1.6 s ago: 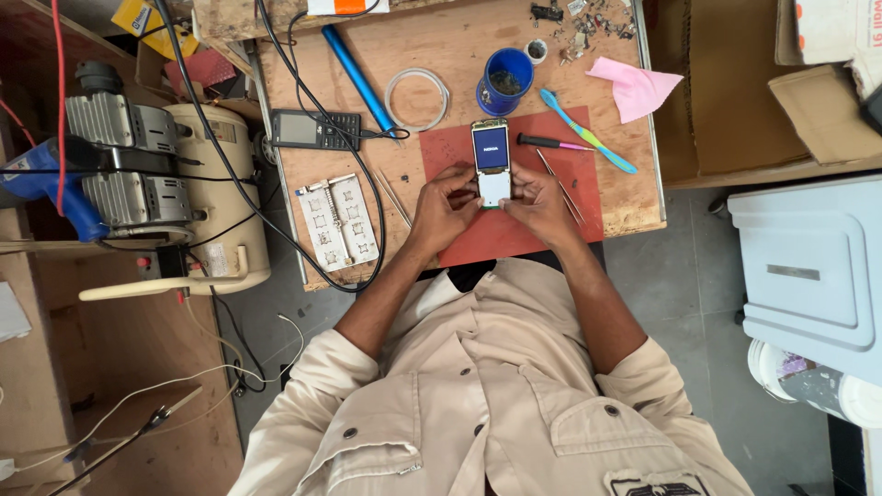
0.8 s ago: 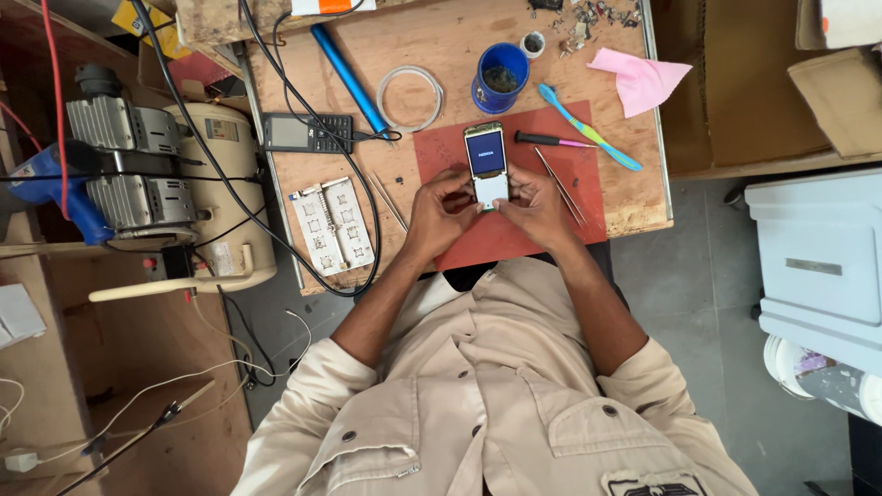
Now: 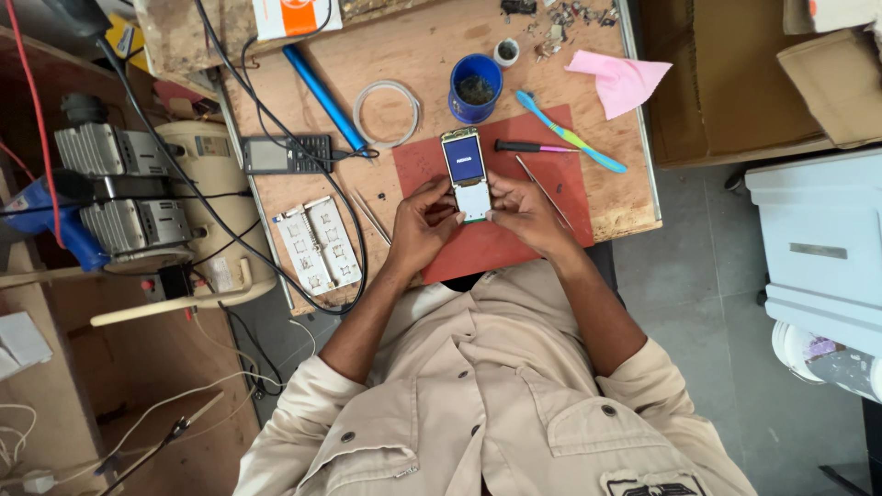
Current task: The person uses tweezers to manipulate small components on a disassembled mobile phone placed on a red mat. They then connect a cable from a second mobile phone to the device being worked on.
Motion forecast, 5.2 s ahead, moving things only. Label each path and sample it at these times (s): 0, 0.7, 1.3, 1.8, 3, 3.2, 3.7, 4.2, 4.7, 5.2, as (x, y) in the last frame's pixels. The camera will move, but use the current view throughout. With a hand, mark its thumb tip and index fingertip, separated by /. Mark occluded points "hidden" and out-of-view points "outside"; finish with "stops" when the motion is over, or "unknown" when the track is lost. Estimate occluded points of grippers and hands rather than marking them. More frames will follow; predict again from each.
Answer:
right hand: (489, 217)/(468, 171) (489, 218)/(468, 170) (485, 216)/(467, 169) (484, 218)/(482, 160) (476, 230)/(501, 149) (478, 227)/(503, 149) (478, 238)/(497, 162) (477, 234)/(496, 152) (479, 232)/(495, 151) (485, 236)/(490, 155)

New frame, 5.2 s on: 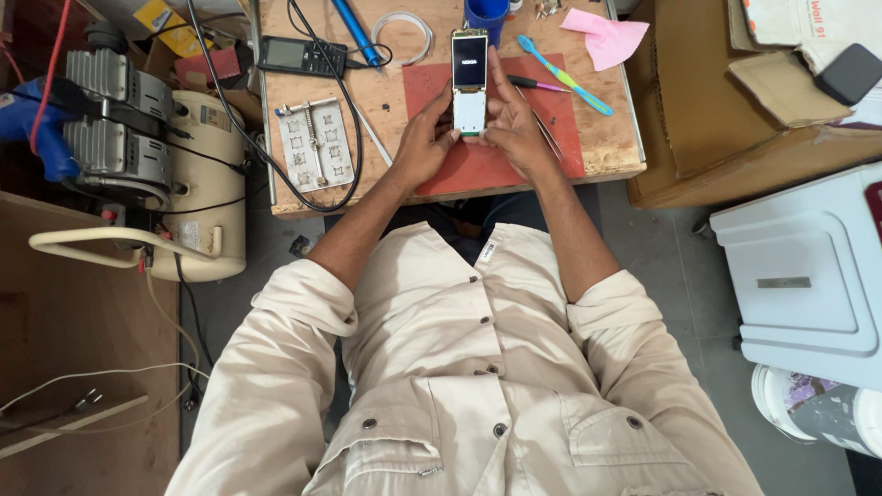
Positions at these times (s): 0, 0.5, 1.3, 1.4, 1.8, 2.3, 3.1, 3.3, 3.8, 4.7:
partly disassembled Nokia phone: (470, 83) (470, 80) (468, 95) (466, 92) (442, 76) (426, 84) (436, 83) (438, 84) (447, 88) (455, 85)
left hand: (457, 134)/(454, 76) (459, 132)/(456, 76) (464, 115)/(453, 114) (463, 114)/(455, 108) (458, 97)/(462, 78) (399, 76)/(440, 63) (406, 73)/(457, 61) (410, 76)/(459, 64) (452, 112)/(425, 59) (463, 107)/(462, 91)
right hand: (484, 137)/(497, 50) (480, 133)/(497, 48) (470, 120)/(472, 113) (470, 118)/(470, 108) (454, 130)/(457, 93) (502, 94)/(493, 81) (500, 100)/(485, 98) (498, 102)/(485, 99) (457, 142)/(469, 80) (460, 141)/(473, 64)

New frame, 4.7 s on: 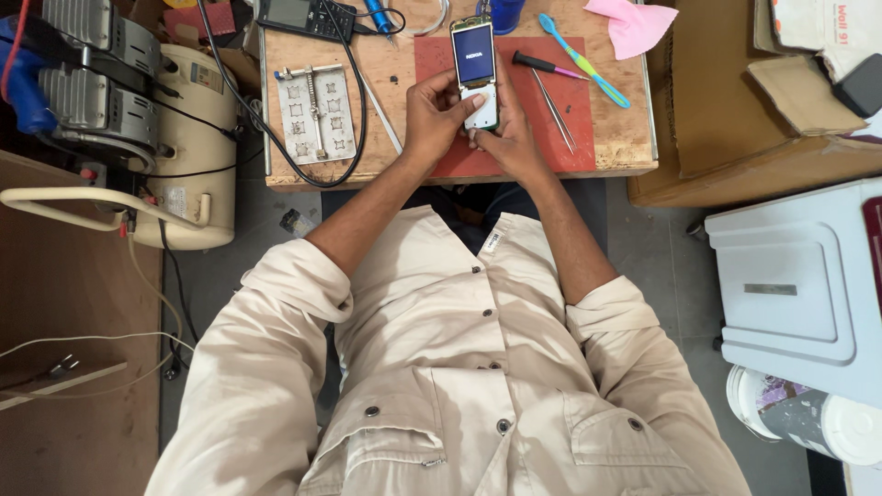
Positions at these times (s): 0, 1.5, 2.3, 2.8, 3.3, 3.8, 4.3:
left hand: (482, 97)/(482, 79) (486, 110)/(489, 92) (490, 85)/(456, 18) (490, 92)/(481, 51) (493, 96)/(487, 63) stops
right hand: (475, 133)/(496, 51) (483, 126)/(506, 50) (480, 132)/(482, 77) stops

